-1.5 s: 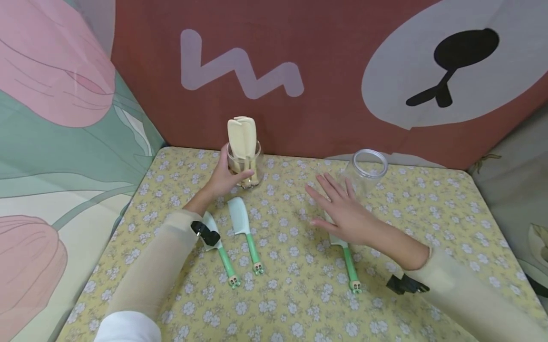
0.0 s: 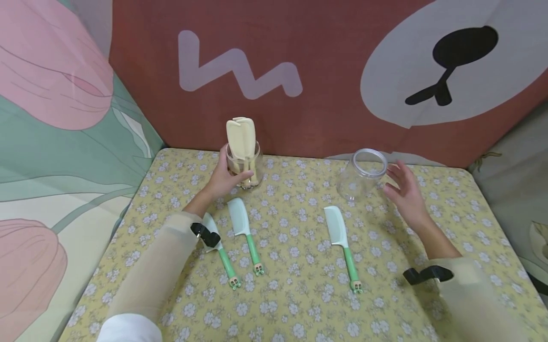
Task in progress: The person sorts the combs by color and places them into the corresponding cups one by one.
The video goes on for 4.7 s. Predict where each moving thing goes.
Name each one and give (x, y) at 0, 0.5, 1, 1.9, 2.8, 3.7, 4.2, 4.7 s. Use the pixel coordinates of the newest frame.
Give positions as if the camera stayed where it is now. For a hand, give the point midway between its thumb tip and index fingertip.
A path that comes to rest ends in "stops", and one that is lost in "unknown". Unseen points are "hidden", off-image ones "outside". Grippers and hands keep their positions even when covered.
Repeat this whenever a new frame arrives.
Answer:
right hand: (393, 173) (377, 167) (373, 164) (364, 166) stops

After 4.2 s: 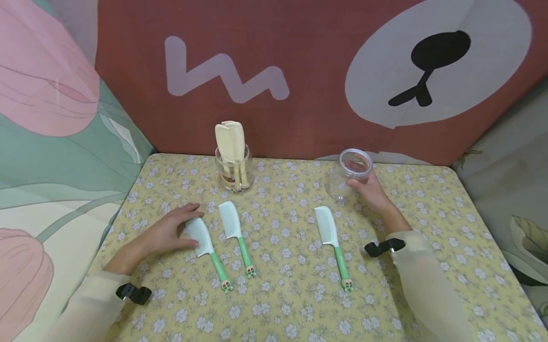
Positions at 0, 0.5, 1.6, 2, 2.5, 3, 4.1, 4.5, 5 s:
pale blue comb with green handle: (211, 251) (210, 251) (203, 235) (203, 223) (212, 222) (220, 217) (267, 191) (288, 183) (317, 161)
left hand: (203, 229) (201, 232) (189, 208) (195, 197) (212, 195) (222, 191) (280, 167) (304, 160) (338, 136)

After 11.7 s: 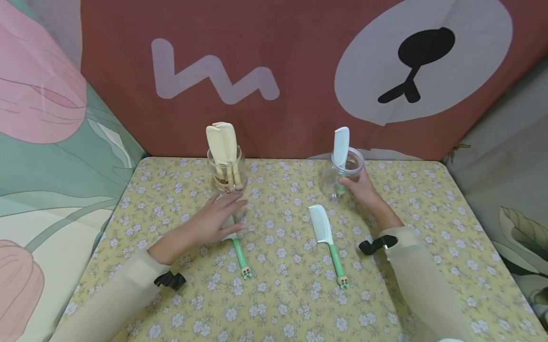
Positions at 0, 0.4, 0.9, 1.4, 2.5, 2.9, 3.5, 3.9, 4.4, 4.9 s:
pale blue comb with green handle: (235, 239) (235, 239) (235, 239) (231, 240) (221, 231) (222, 215) (228, 214) (231, 214) (241, 210) (257, 201)
left hand: (248, 215) (234, 217) (228, 220) (225, 220) (212, 215) (223, 199) (233, 194) (238, 193) (250, 190) (267, 179)

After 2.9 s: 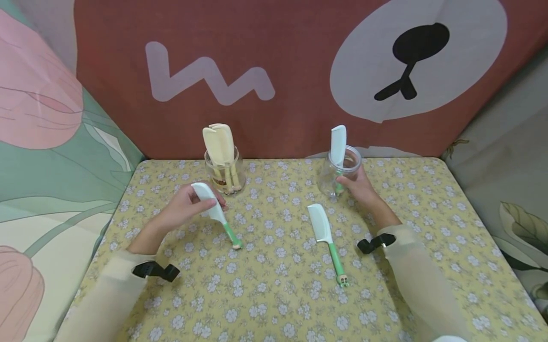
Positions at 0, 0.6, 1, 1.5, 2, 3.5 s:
pale blue comb with green handle: (219, 216) (225, 215) (228, 215) (238, 211) (254, 201) (322, 143)
left hand: (221, 201) (230, 195) (235, 193) (247, 190) (263, 179) (340, 118)

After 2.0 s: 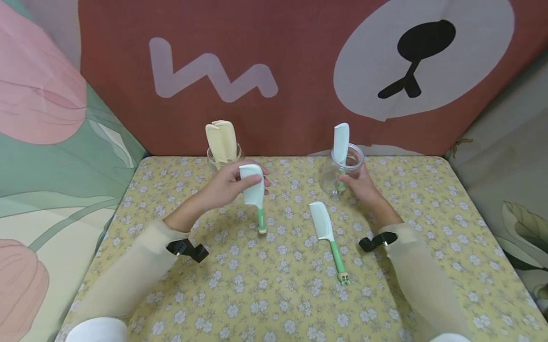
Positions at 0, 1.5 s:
pale blue comb with green handle: (256, 199) (325, 141)
left hand: (266, 177) (343, 116)

